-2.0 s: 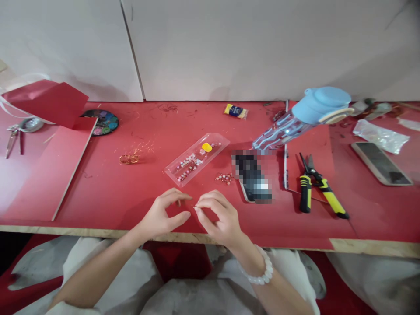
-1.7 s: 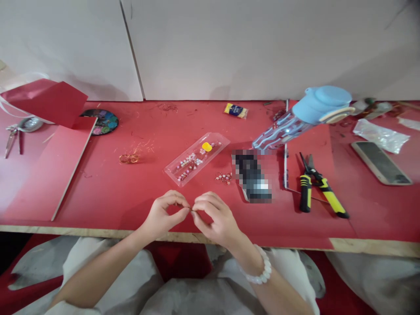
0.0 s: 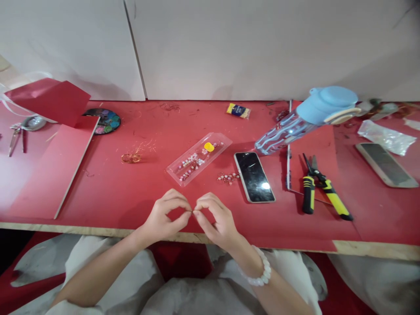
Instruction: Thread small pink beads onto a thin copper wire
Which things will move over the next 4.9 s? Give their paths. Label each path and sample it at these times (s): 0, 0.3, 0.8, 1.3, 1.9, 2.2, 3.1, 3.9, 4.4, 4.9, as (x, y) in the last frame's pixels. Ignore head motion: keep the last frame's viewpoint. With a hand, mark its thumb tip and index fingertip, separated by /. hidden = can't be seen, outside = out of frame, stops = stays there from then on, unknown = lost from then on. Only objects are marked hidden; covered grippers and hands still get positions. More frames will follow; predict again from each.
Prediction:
left hand: (190, 212)/(191, 215) (190, 208)/(191, 213) (189, 207)/(190, 201) (186, 204)/(189, 205) (190, 207)/(188, 208) (189, 205)/(189, 207) (189, 208)/(192, 208) (184, 207)/(189, 206) (183, 208)/(189, 207) (190, 207)/(194, 210)
right hand: (198, 212)/(196, 213) (197, 207)/(197, 212) (200, 203)/(199, 206) (197, 205)/(196, 208) (197, 206)/(197, 205) (194, 207)/(192, 205) (199, 208)/(194, 208) (204, 202)/(201, 205) (194, 209)/(189, 205) (196, 202)/(194, 204)

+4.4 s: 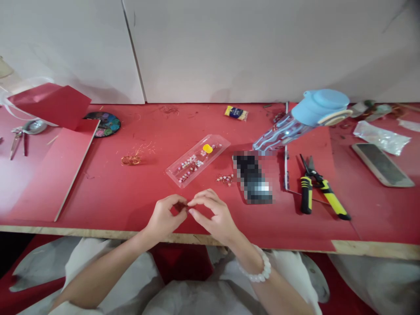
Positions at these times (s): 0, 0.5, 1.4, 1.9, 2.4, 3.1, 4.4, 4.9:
right hand: (193, 210)/(188, 206) (195, 203)/(193, 205) (191, 204)/(194, 209) (193, 202)/(195, 204) (192, 209)/(191, 208) stops

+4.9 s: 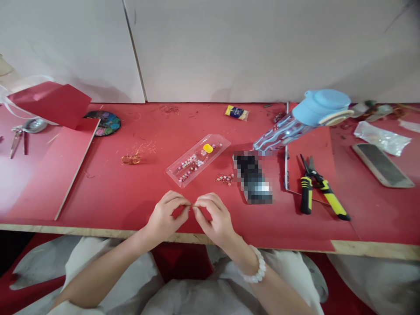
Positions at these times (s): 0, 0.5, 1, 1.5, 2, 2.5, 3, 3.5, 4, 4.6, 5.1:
left hand: (186, 206)/(191, 208) (195, 202)/(194, 210) (192, 201)/(194, 203) (189, 205)/(193, 206) (191, 207)/(192, 209) (186, 202)/(188, 205) (187, 204)/(187, 207) (188, 202)/(187, 206) (186, 206)/(190, 208) stops

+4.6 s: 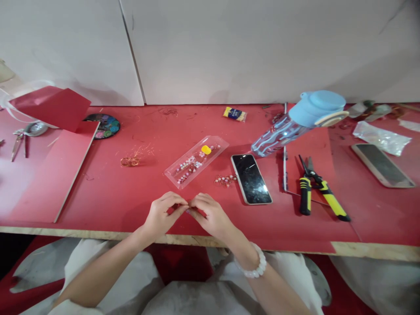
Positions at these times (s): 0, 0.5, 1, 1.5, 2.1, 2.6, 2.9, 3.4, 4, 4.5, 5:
thin copper wire with pink beads: (190, 207) (188, 205) (190, 207) (190, 209) (190, 208) (191, 207) (189, 207) (190, 207) (188, 208) (190, 207) (190, 215)
left hand: (186, 205)/(187, 207) (183, 206)/(184, 209) (184, 208)/(185, 209) (185, 209)/(188, 211) (188, 207)/(188, 216) (189, 209)/(190, 211) (185, 209)/(186, 210) (187, 209)/(189, 208) (184, 206)/(186, 206) (185, 205)/(187, 205) (190, 217)/(187, 216)
right hand: (189, 209)/(188, 213) (193, 208)/(190, 206) (194, 209)/(192, 211) (193, 210)/(192, 213) (193, 207)/(191, 209) (193, 206)/(192, 207) (194, 206)/(193, 209) (194, 207)/(192, 211) (194, 208)/(193, 211) (194, 208)/(193, 211) (195, 215)/(195, 220)

